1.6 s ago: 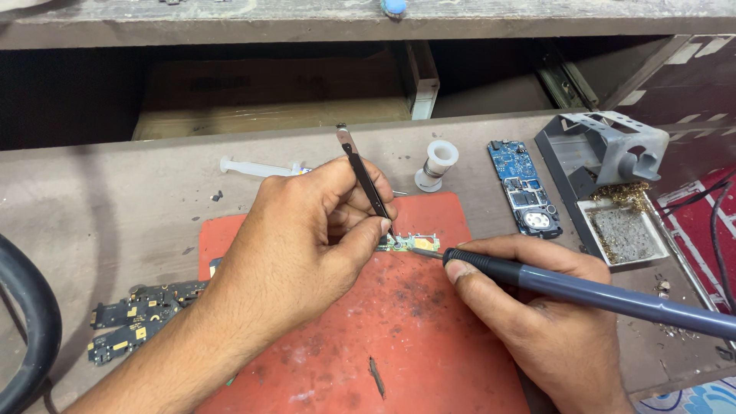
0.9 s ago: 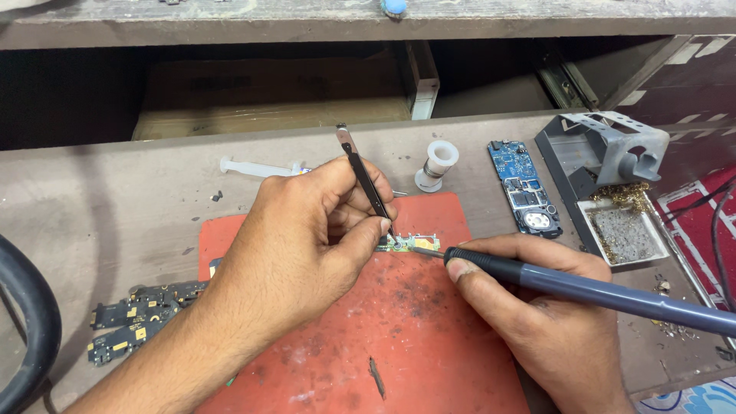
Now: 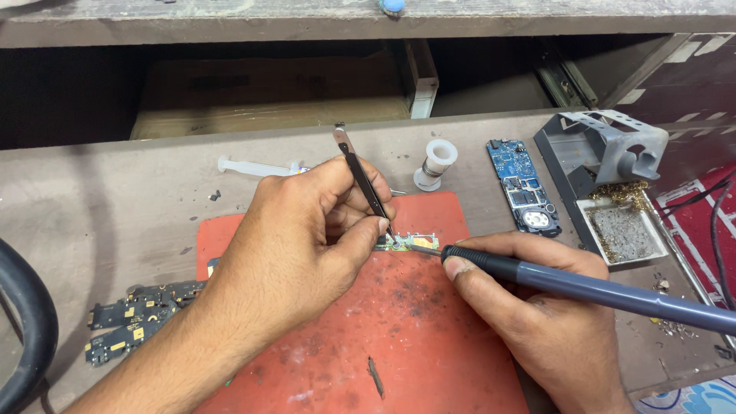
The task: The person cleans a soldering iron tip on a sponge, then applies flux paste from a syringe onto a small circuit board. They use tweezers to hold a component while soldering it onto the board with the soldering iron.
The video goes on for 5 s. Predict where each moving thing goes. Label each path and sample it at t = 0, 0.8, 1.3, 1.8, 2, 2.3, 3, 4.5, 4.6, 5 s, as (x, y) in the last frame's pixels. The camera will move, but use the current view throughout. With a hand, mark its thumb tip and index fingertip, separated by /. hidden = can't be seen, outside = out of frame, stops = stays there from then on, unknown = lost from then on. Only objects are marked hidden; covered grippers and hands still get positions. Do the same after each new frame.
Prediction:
blue-grey soldering iron: (574, 285) (577, 281) (575, 282) (574, 282) (577, 281) (575, 280) (576, 278) (574, 275) (569, 274) (560, 270)
right hand: (458, 266)/(458, 254) (462, 262)/(460, 254) (460, 265)/(462, 253) (460, 265)/(460, 254) (463, 262)/(461, 253) (460, 259)/(457, 251) (462, 254)/(459, 245) stops

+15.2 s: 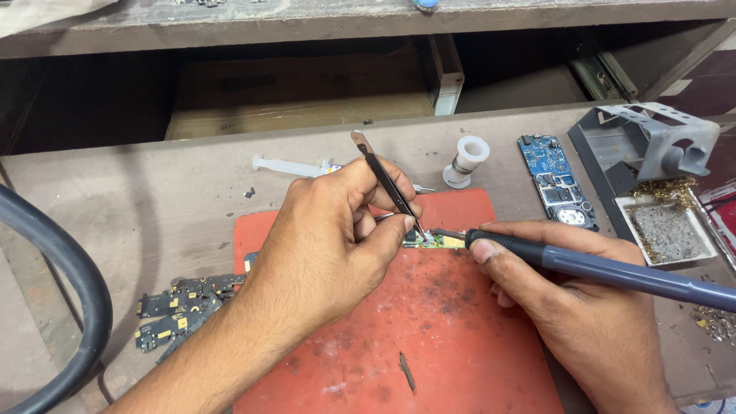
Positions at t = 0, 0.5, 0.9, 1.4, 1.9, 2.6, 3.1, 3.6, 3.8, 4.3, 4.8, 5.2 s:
right hand: (483, 247)/(481, 235) (483, 249)/(480, 236) (485, 251)/(482, 237) (500, 245)/(493, 237) (491, 247)/(485, 239) stops

